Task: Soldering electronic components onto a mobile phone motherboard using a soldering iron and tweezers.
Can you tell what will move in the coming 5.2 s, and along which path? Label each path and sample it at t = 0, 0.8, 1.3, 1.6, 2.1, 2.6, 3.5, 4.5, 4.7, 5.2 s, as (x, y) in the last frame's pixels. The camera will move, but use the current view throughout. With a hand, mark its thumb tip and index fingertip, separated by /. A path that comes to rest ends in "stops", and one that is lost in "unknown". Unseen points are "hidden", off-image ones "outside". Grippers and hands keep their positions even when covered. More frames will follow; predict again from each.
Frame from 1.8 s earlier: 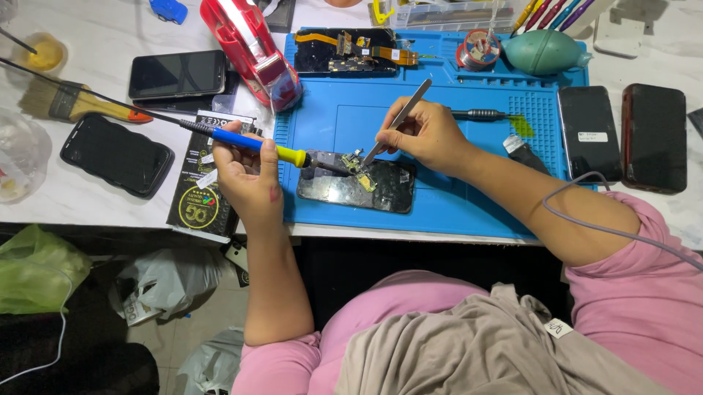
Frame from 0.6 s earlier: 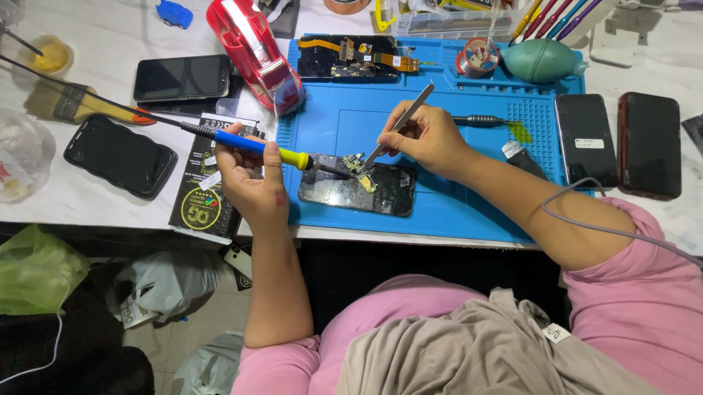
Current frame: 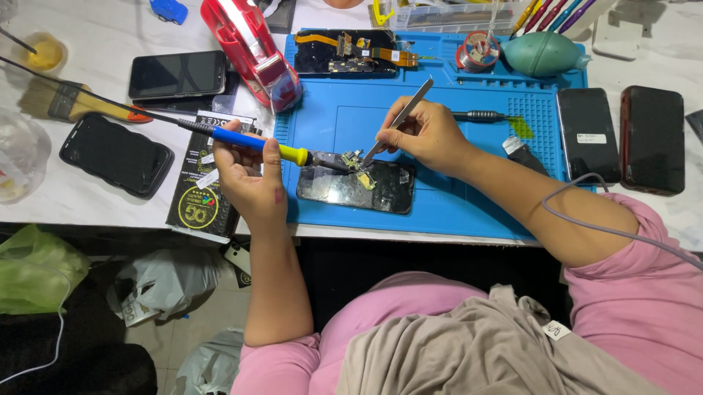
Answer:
left hand: (272, 140)/(235, 126) (272, 140)/(234, 125) (272, 140)/(236, 126) (273, 141)/(237, 127) (270, 141)/(235, 127) (269, 142)/(233, 126) (264, 144)/(222, 131) (269, 143)/(227, 129) (266, 143)/(225, 130) (262, 148)/(220, 135)

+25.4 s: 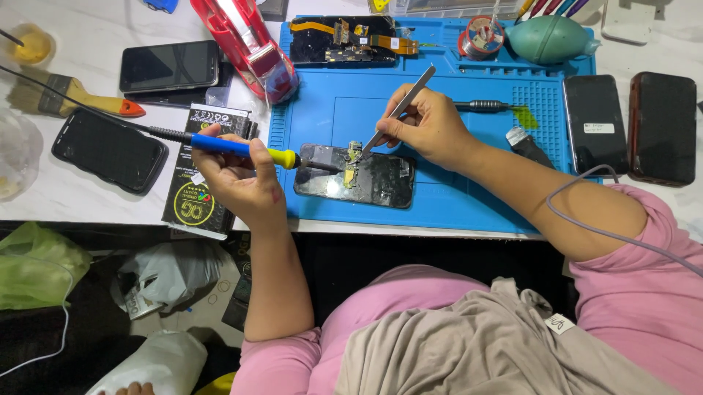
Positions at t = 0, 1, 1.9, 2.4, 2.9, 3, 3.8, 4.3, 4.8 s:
metal tweezers: (397, 112) (396, 112) (397, 115) (399, 111) (399, 120) (394, 125) (400, 140) (393, 158) (390, 168)
small circuit board: (351, 165) (352, 165) (352, 166) (350, 165) (355, 177) (351, 181) (349, 184) (339, 181) (340, 182)
left hand: (256, 140)/(215, 130) (261, 139)/(219, 128) (264, 138)/(223, 125) (263, 140)/(221, 127) (255, 141)/(213, 129) (253, 142)/(210, 129) (245, 148)/(202, 139) (250, 145)/(209, 134) (250, 145)/(212, 133)
right hand: (376, 122)/(383, 120) (376, 124)/(383, 121) (377, 123)/(384, 121) (376, 120)/(384, 117) (379, 133)/(386, 128) (378, 139)/(383, 133) (379, 150)/(382, 146) (373, 166)/(370, 166) (369, 175)/(368, 171)

